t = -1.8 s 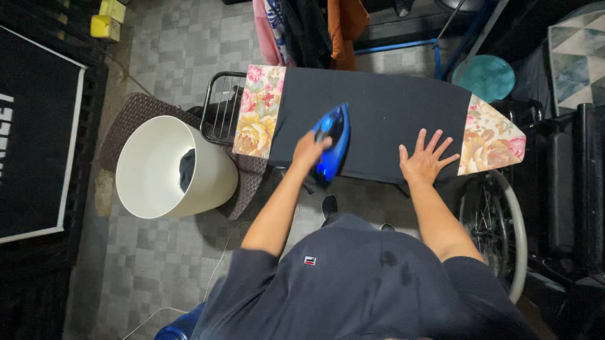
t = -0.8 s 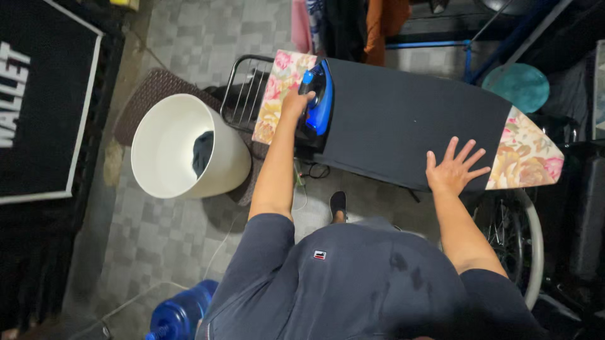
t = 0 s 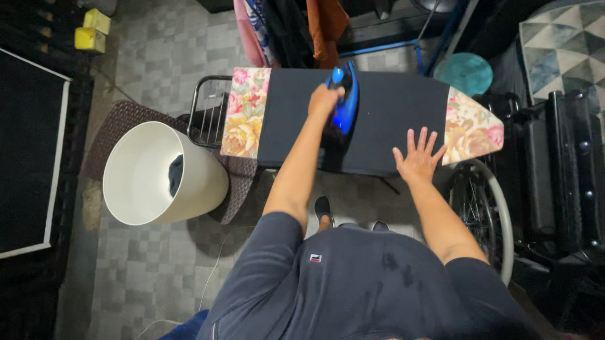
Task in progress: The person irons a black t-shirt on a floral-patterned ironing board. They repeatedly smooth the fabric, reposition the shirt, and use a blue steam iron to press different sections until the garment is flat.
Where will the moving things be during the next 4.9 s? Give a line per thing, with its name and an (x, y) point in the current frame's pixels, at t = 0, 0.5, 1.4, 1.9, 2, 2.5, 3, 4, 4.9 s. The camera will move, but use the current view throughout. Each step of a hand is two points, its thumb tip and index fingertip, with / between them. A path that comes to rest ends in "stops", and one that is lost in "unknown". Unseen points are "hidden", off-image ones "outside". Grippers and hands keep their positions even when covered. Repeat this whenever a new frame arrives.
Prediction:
blue steam iron: (342, 102) (339, 157) (345, 177) (392, 95) (386, 117) (397, 146) (415, 111) (333, 140) (301, 144)
black t-shirt: (364, 123) (364, 123) (364, 123) (364, 123) (364, 123) (362, 114) (358, 114) (358, 113) (348, 111)
left hand: (343, 90)/(335, 92) (337, 153)/(329, 145) (344, 178)/(332, 171) (398, 87)/(388, 88) (394, 113)/(385, 102) (396, 139)/(387, 135) (420, 105)/(410, 98) (327, 139)/(323, 129) (300, 147)/(294, 132)
right hand: (395, 150)/(412, 129) (396, 150)/(413, 129) (408, 152)/(424, 134) (413, 156)/(427, 137) (413, 156)/(427, 137) (425, 157)/(424, 162) (422, 168)/(423, 163) (424, 172)/(424, 169) (386, 133)/(400, 115)

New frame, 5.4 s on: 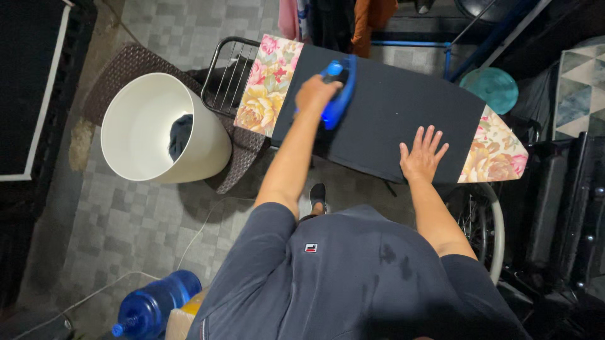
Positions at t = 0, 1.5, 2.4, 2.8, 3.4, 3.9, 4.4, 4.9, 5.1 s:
blue steam iron: (337, 93) (380, 142) (412, 165) (308, 140) (223, 65) (222, 58) (219, 65) (215, 60) (215, 60)
black t-shirt: (378, 115) (378, 115) (378, 115) (378, 115) (378, 115) (378, 115) (378, 115) (377, 109) (390, 109)
left hand: (340, 84)/(324, 82) (380, 140)/(374, 129) (401, 166)/(404, 149) (305, 137)/(300, 122) (240, 60)/(233, 67) (240, 60)/(235, 68) (237, 72)/(233, 72) (309, 131)/(304, 125) (341, 157)/(339, 153)
right hand: (402, 144)/(423, 127) (437, 152)/(458, 136) (490, 140)/(496, 128) (411, 132)/(421, 116) (392, 136)/(406, 119) (382, 132)/(400, 117) (317, 129)/(323, 110) (324, 128)/(324, 119) (333, 124)/(352, 112)

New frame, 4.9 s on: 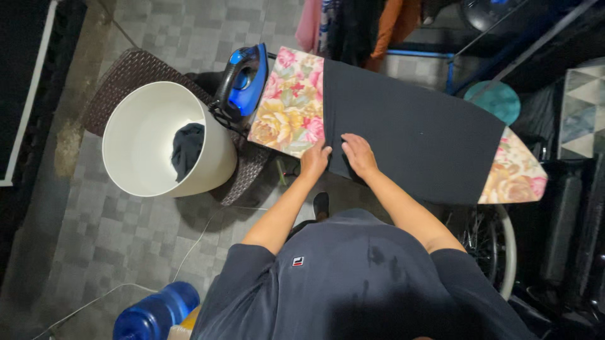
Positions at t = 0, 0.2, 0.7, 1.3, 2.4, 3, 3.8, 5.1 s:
black t-shirt: (408, 132) (419, 132) (429, 123) (434, 134) (430, 145) (453, 162) (390, 136) (346, 154)
left hand: (330, 148)/(325, 141) (364, 176)/(361, 172) (374, 148)/(369, 158) (397, 166)/(394, 152) (412, 143)/(414, 135) (432, 125)/(432, 117) (346, 159)/(349, 138) (227, 136)/(224, 130)
right hand: (345, 146)/(344, 136) (353, 141)/(370, 129) (404, 155)/(404, 135) (431, 144)/(428, 141) (469, 145)/(465, 140) (557, 150)/(548, 144) (420, 116)/(400, 102) (442, 159)/(438, 143)

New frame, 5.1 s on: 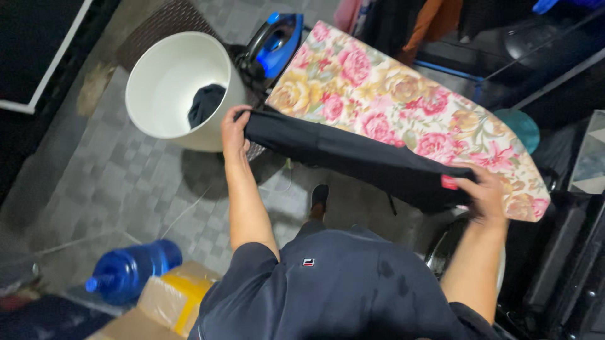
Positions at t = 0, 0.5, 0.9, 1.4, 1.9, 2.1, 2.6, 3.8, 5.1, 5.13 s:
blue steam iron: (274, 47) (274, 47) (274, 47) (274, 47) (288, 59) (283, 59) (363, 106) (370, 100) (343, 66) (343, 62)
black t-shirt: (359, 159) (405, 135) (410, 133) (401, 130) (437, 126) stops
left hand: (248, 115)/(246, 108) (331, 68)/(314, 60) (324, 98)/(315, 91) (311, 97)/(308, 87) (280, 71)/(272, 63) (279, 67)/(269, 59) (355, 108)/(344, 101) (364, 95)/(345, 90) (346, 53)/(330, 56) (346, 50)/(330, 53)
right hand: (455, 183)/(454, 167) (432, 146)/(459, 131) (372, 139)/(386, 121) (347, 130)/(355, 111) (346, 116)/(357, 94) (379, 124)/(397, 107) (382, 131)/(400, 115) (377, 132)/(392, 115) (387, 113)/(403, 94) (387, 113)/(402, 94)

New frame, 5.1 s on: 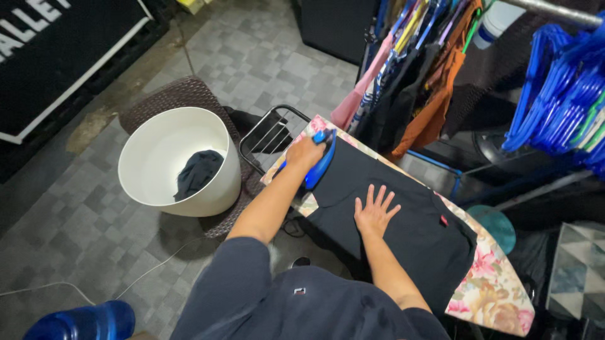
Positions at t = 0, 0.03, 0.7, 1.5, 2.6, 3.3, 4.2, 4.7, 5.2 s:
blue steam iron: (318, 159) (318, 156) (331, 201) (374, 224) (375, 222) (373, 217) (376, 237) (389, 239) (401, 240)
black t-shirt: (402, 222) (402, 222) (402, 222) (402, 222) (397, 227) (397, 227) (388, 222) (395, 219) (394, 220)
left hand: (323, 145)/(310, 144) (323, 142)/(310, 141) (333, 190)/(315, 187) (381, 219)/(360, 212) (380, 215)/(362, 209) (378, 210)/(359, 204) (383, 234)/(369, 219) (397, 237)/(386, 221) (410, 236)/(397, 222)
right hand: (357, 200)/(373, 185) (358, 200)/(373, 185) (402, 214)/(417, 203) (389, 245)/(403, 227) (433, 253)/(427, 254) (422, 254)/(415, 255) (432, 234)/(445, 237) (444, 229)/(448, 229) (460, 269)/(465, 260)

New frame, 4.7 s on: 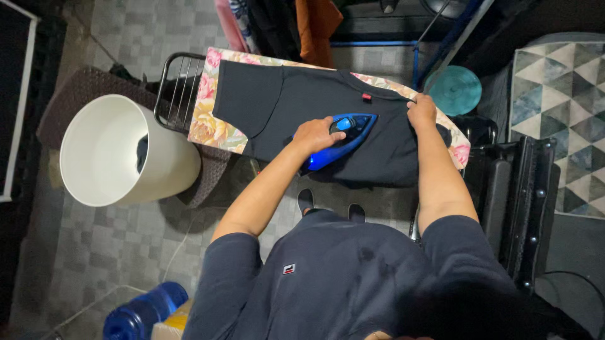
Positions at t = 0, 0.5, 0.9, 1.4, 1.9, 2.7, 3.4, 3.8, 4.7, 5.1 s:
blue steam iron: (339, 141) (353, 135) (358, 135) (356, 136) (354, 141) (374, 124) (357, 160) (316, 119) (293, 106) (272, 168)
black t-shirt: (340, 118) (332, 120) (321, 115) (326, 115) (325, 114) (325, 115) (334, 111) (339, 122) stops
left hand: (344, 136)/(332, 125) (358, 127)/(344, 119) (364, 129)/(350, 121) (362, 128)/(347, 120) (359, 135)/(343, 126) (381, 118)/(366, 108) (362, 156)/(352, 140) (315, 105)/(301, 110) (291, 94)/(279, 99) (270, 160)/(260, 158)
right hand: (407, 101)/(412, 98) (431, 134)/(435, 123) (425, 151)/(427, 133) (457, 145)/(476, 134) (390, 94)/(406, 94) (430, 143)/(436, 127) (446, 128)/(460, 112) (351, 138)/(359, 117) (356, 145)/(364, 123) (319, 137)/(326, 114)

